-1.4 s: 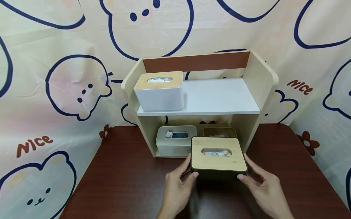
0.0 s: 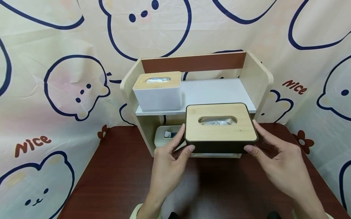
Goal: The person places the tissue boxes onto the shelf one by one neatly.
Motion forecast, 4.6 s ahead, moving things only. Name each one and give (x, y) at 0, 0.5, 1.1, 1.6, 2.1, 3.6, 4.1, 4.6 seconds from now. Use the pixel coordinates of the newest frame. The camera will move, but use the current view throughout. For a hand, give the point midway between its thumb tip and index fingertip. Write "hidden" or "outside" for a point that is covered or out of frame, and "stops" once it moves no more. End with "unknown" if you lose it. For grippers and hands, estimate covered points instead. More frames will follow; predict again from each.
black tissue box with wooden lid: (220, 127) (222, 111) (220, 94) (219, 89) stops
left hand: (186, 135) (186, 118) (187, 98) (189, 91) (191, 91) (189, 108) (190, 138) (181, 159)
right hand: (245, 134) (247, 117) (242, 95) (238, 88) (238, 88) (245, 105) (235, 137) (241, 159)

